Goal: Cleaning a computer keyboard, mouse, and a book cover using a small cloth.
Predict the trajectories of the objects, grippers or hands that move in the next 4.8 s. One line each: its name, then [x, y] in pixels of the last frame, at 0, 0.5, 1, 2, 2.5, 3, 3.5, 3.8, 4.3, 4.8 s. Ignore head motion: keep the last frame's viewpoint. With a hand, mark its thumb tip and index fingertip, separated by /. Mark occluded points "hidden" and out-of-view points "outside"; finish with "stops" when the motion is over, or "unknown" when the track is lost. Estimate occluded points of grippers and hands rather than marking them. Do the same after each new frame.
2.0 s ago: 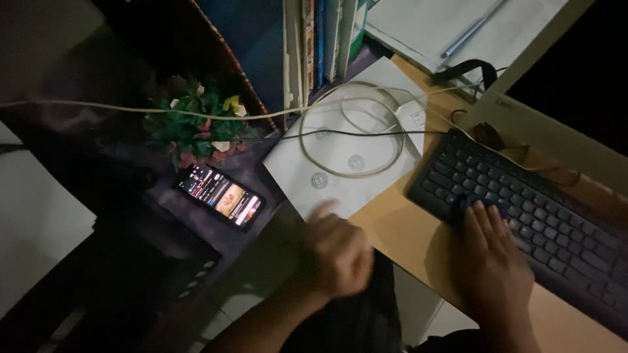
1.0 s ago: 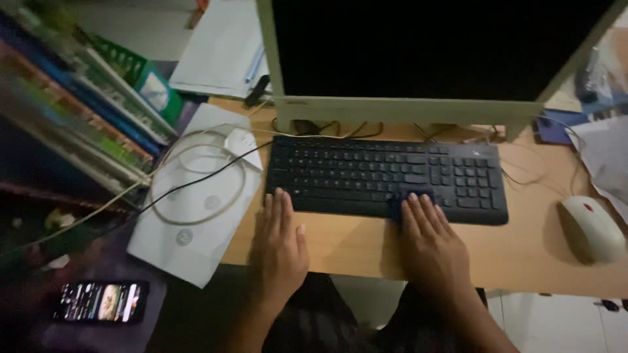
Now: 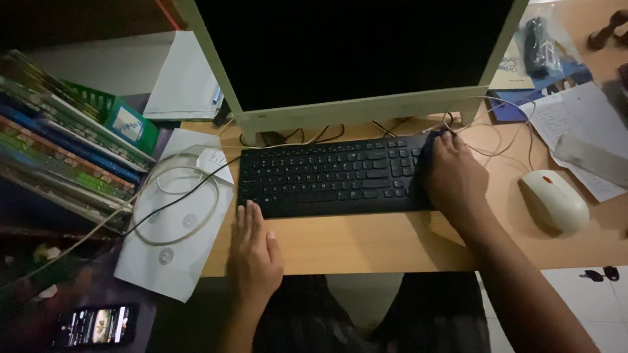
small dark blue cloth: [434, 143] [406, 153] [327, 208] [444, 201] [346, 204] [416, 206] [465, 188] [462, 184] [455, 165] [445, 149]
right hand: [433, 158]/[439, 144] [408, 180]/[404, 157] [339, 237]/[327, 207] [420, 225]/[439, 200] [347, 237]/[348, 207] [417, 239]/[420, 207] [442, 215]/[466, 184] [438, 207]/[460, 180] [449, 190]/[455, 164] [443, 168]/[447, 145]

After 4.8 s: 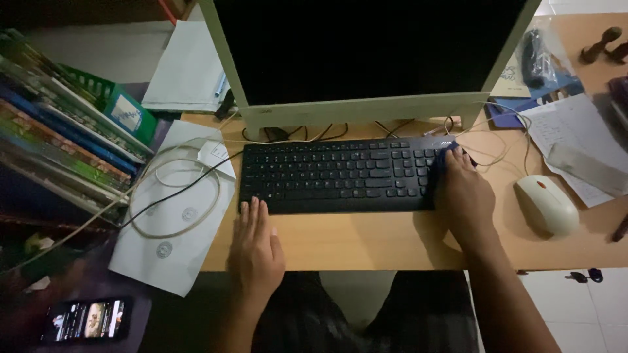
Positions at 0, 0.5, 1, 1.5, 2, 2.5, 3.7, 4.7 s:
small dark blue cloth: [447, 156] [386, 158] [360, 150] [399, 152] [384, 146] [352, 191] [375, 170] [369, 204]
left hand: [273, 230]/[261, 202] [292, 190]/[280, 161] [291, 186]/[270, 158] [290, 186]/[269, 159] [289, 184]/[268, 158] [288, 184]/[268, 158] stops
right hand: [446, 174]/[450, 152] [398, 171]/[392, 152] [369, 170]/[358, 146] [405, 160]/[406, 139] [390, 169]/[382, 149] [349, 227]/[351, 196] [343, 206]/[368, 168] [336, 241]/[364, 205]

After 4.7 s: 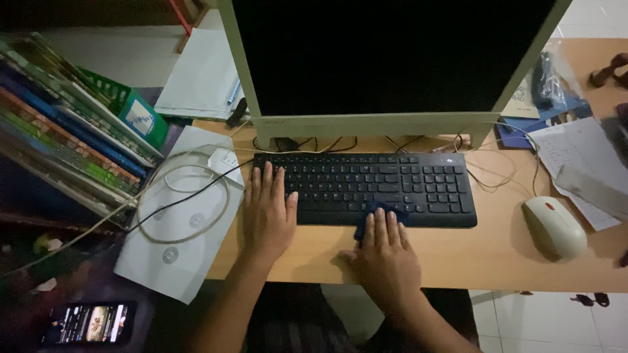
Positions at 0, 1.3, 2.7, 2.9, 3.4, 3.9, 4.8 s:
small dark blue cloth: [378, 215] [447, 216] [420, 202] [419, 201] [349, 191] [356, 193] [284, 176]
left hand: [294, 194]/[279, 168] [289, 193]/[280, 169] [293, 193]/[279, 172] [294, 192]/[280, 171] [290, 194]/[279, 173] [369, 227]/[357, 194] [330, 205]/[298, 170]
right hand: [344, 250]/[372, 215] [418, 241]/[446, 213] [409, 229]/[418, 207] [416, 226]/[418, 207] [356, 231]/[358, 200] [450, 215]/[469, 188] [444, 213]/[468, 185]

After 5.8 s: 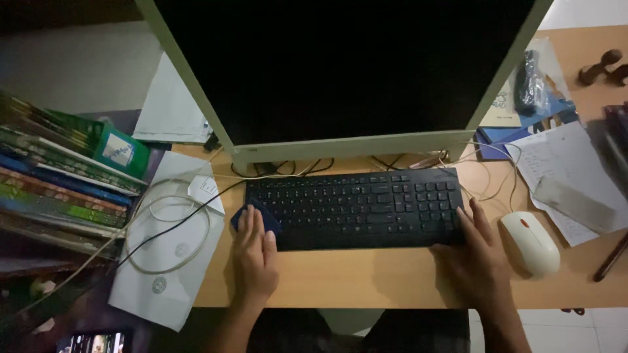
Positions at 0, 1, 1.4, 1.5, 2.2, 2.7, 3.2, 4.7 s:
small dark blue cloth: [255, 217] [290, 210] [303, 211] [299, 204] [287, 185] [375, 192] [372, 197] [351, 194]
left hand: [268, 234]/[256, 211] [324, 249]/[304, 212] [335, 245]/[315, 205] [335, 238]/[314, 199] [329, 208]/[302, 174] [405, 234]/[388, 188] [388, 224]/[364, 181] [368, 220]/[347, 177]

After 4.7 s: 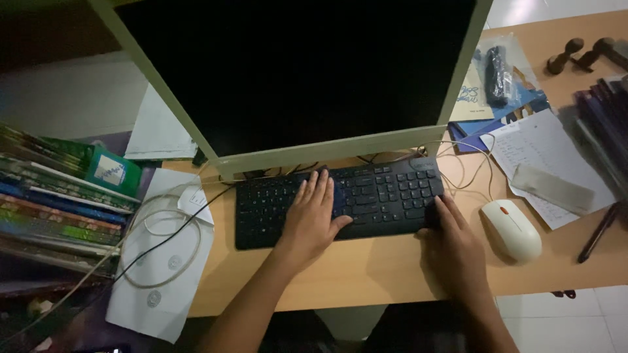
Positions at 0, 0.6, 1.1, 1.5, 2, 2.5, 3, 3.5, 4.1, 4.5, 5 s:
small dark blue cloth: [332, 193] [331, 184] [329, 188] [339, 187] [347, 192] [259, 206] [262, 221] [265, 224] [260, 224] [258, 221] [256, 220]
left hand: [349, 217]/[327, 177] [362, 216]/[334, 172] [367, 227]/[337, 180] [367, 219]/[345, 179] [372, 213]/[347, 181] [284, 219]/[254, 197] [289, 246]/[264, 214] [287, 245]/[262, 215] [284, 243]/[257, 214] [292, 248]/[260, 213] [296, 249]/[261, 210]
right hand: [421, 232]/[437, 199] [421, 233]/[436, 199] [423, 232]/[436, 200] [424, 233]/[438, 198] [422, 234]/[438, 200] [423, 237]/[438, 202] [416, 240]/[439, 199] [409, 239]/[443, 195] [418, 239]/[440, 200] stops

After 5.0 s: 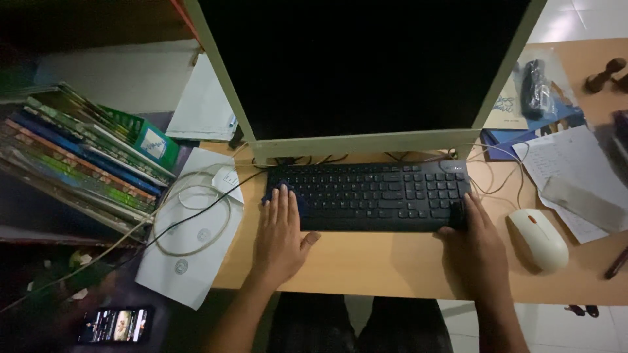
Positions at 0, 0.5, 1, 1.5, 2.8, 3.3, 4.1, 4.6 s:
small dark blue cloth: [284, 199] [296, 208] [301, 207] [290, 202] [286, 204] stops
red and white book: hidden hidden hidden hidden hidden hidden [404, 262] [364, 281]
left hand: [320, 231]/[289, 191] [320, 236]/[303, 199] [319, 232]/[302, 198] [316, 227]/[291, 195] [310, 223]/[284, 194] [307, 223]/[283, 195] [296, 221]/[289, 203] [296, 221]/[289, 203]

